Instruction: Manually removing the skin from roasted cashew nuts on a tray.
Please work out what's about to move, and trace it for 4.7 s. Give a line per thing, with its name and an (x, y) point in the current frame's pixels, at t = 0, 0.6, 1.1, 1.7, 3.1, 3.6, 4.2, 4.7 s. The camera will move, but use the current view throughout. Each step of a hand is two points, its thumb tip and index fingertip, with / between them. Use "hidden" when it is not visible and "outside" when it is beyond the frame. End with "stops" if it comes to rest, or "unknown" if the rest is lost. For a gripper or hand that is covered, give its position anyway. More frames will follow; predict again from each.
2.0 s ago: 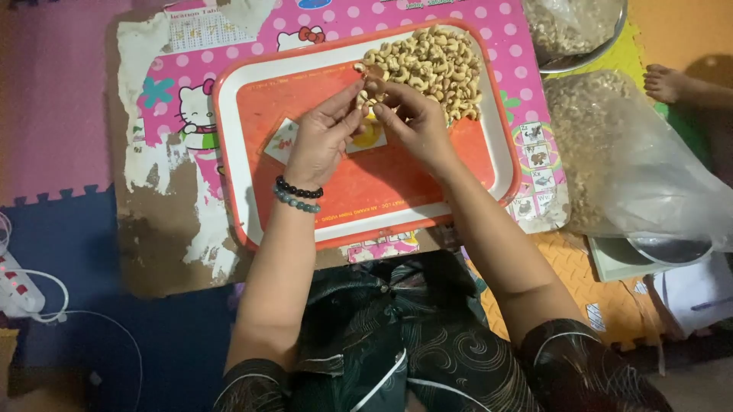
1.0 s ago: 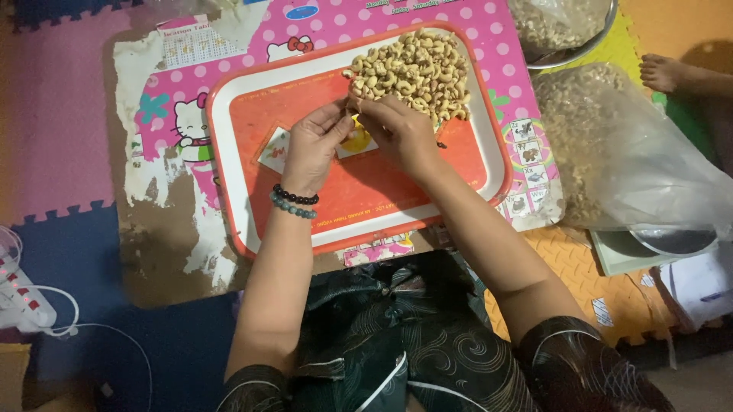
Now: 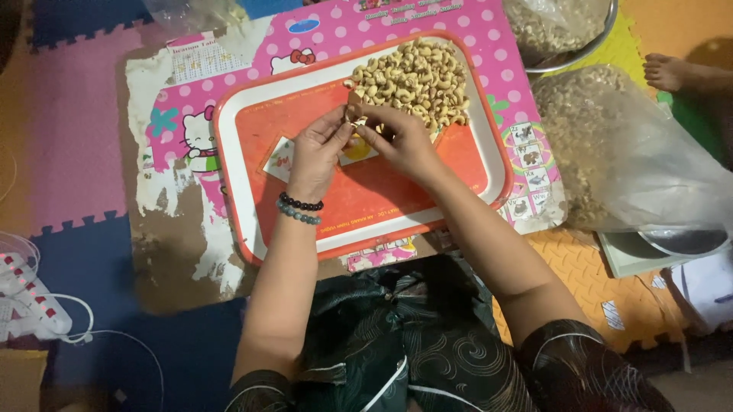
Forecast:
small peeling knife: (364, 122) (362, 121) hidden hidden (374, 119) (399, 133) (434, 153) (450, 151)
cashew nut: (349, 119) (348, 117) (351, 117) (348, 116) (293, 110) (326, 113) (340, 115) (281, 108)
left hand: (349, 123)/(346, 106) (352, 121)/(348, 105) (352, 121)/(351, 107) (348, 122)/(348, 110) (281, 101)/(297, 105) (312, 105)/(327, 117) (333, 110)/(343, 121) (278, 106)/(261, 102)
right hand: (358, 128)/(354, 109) (357, 127)/(355, 109) (364, 119)/(359, 111) (365, 125)/(358, 115) (377, 129)/(370, 100) (354, 124)/(349, 100) (361, 127)/(352, 112) (376, 141)/(368, 108)

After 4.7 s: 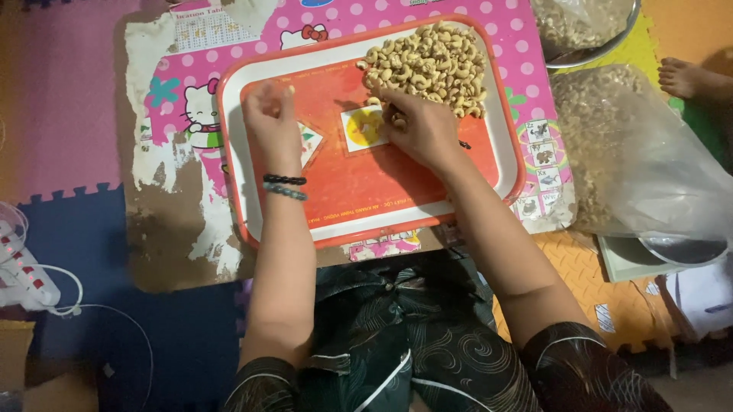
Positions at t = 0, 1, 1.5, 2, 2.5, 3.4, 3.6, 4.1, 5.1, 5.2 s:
small peeling knife: (463, 144) (381, 105) (375, 107) (453, 138) (375, 106) stops
cashew nut: (290, 90) (287, 109) stops
left hand: (287, 89)/(269, 83) (358, 104)/(359, 91) (359, 106)/(357, 94) (365, 107)/(364, 102) (363, 107)/(364, 102) (363, 108)/(366, 106) (364, 108)/(368, 105) (363, 108)/(358, 93) stops
right hand: (386, 130)/(380, 95) (375, 107)/(370, 85) (373, 110)/(368, 90) (379, 105)/(369, 99) (373, 111)/(368, 96) (376, 106)/(374, 99) (379, 103)/(375, 99) (393, 99)/(385, 83) (376, 110)/(372, 96) (376, 113)/(372, 100)

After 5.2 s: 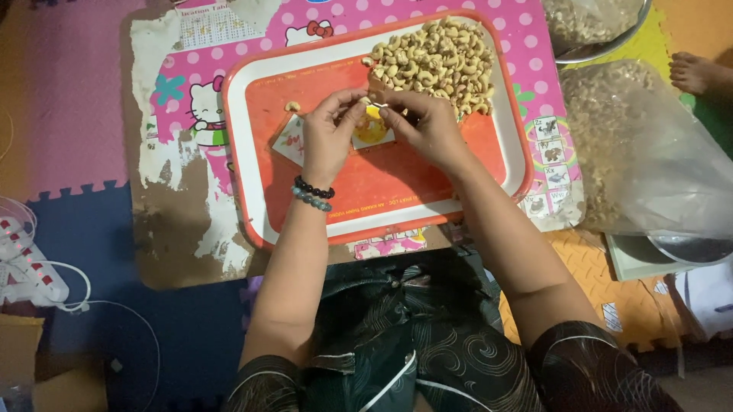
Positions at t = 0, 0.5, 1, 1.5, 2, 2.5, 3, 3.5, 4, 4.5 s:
small peeling knife: (379, 104) (376, 106) (464, 142) (463, 146) (439, 131) (415, 116) (391, 101) (384, 109) stops
cashew nut: (365, 101) (367, 105) (369, 107) (364, 106) (316, 102) (305, 112) stops
left hand: (364, 103)/(364, 91) (366, 107)/(367, 96) (365, 109)/(366, 103) (365, 107)/(364, 101) (325, 108)/(325, 86) (372, 104)/(374, 85) (369, 104)/(368, 89) (363, 101)/(366, 93) (364, 100)/(369, 97) (364, 101)/(370, 103)
right hand: (380, 112)/(376, 98) (385, 110)/(378, 98) (388, 114)/(379, 101) (391, 114)/(379, 102) (415, 87)/(413, 67) (407, 93)/(402, 77) (386, 104)/(380, 91) (386, 109)/(380, 99) stops

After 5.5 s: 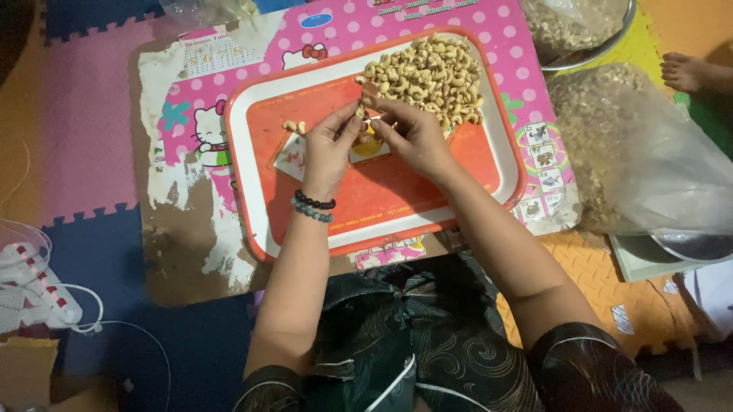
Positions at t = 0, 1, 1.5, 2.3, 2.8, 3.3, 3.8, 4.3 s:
small peeling knife: (372, 119) (374, 112) (375, 111) (449, 153) (459, 143) (379, 112) (368, 116) (453, 140)
cashew nut: (360, 110) (359, 113) (359, 113) (360, 114) (327, 106) (295, 99) stops
left hand: (358, 117)/(356, 101) (359, 116)/(357, 104) (349, 110)/(360, 110) (354, 116)/(359, 120) (316, 103)/(304, 91) (358, 113)/(358, 100) (348, 112)/(350, 103) (347, 112)/(352, 109)
right hand: (372, 122)/(369, 101) (374, 114)/(370, 100) (377, 114)/(371, 103) (377, 119)/(369, 108) (389, 122)/(381, 94) (381, 104)/(384, 68) (367, 123)/(363, 102) (376, 117)/(366, 112)

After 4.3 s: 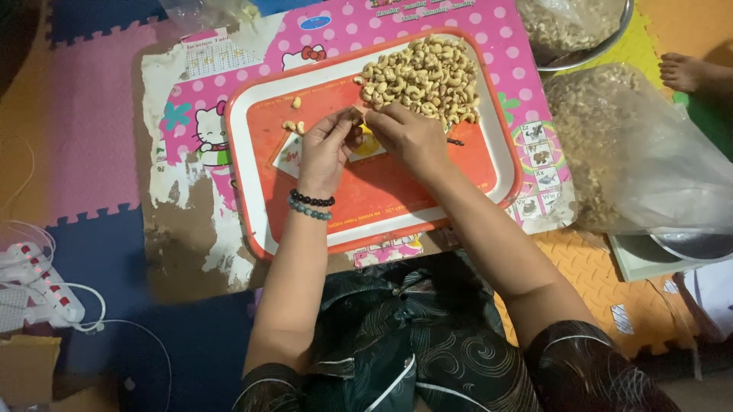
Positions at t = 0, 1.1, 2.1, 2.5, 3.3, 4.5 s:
small peeling knife: (454, 142) (371, 120) (435, 133) (459, 139) hidden (370, 118)
cashew nut: (356, 117) (358, 114) (352, 118) (334, 116) (303, 114) (303, 114)
left hand: (349, 115)/(354, 113) (359, 121)/(355, 104) (342, 117)/(354, 117) (319, 112)/(295, 96) (369, 128)/(368, 103) (354, 120)/(355, 109)
right hand: (377, 120)/(367, 116) (372, 125)/(370, 103) (397, 101)/(401, 78) (395, 109)/(391, 76) (377, 115)/(385, 71) (378, 124)/(364, 103)

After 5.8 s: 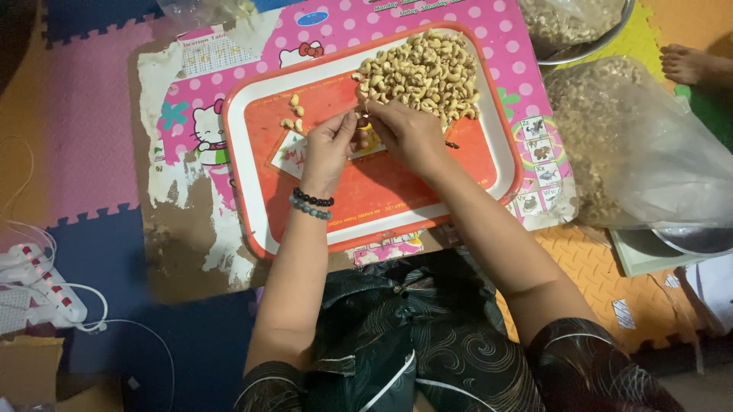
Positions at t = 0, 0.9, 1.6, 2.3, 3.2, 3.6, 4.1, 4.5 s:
small peeling knife: (450, 144) (368, 114) (369, 118) (370, 117) (369, 116) (452, 138) (367, 116) (449, 146)

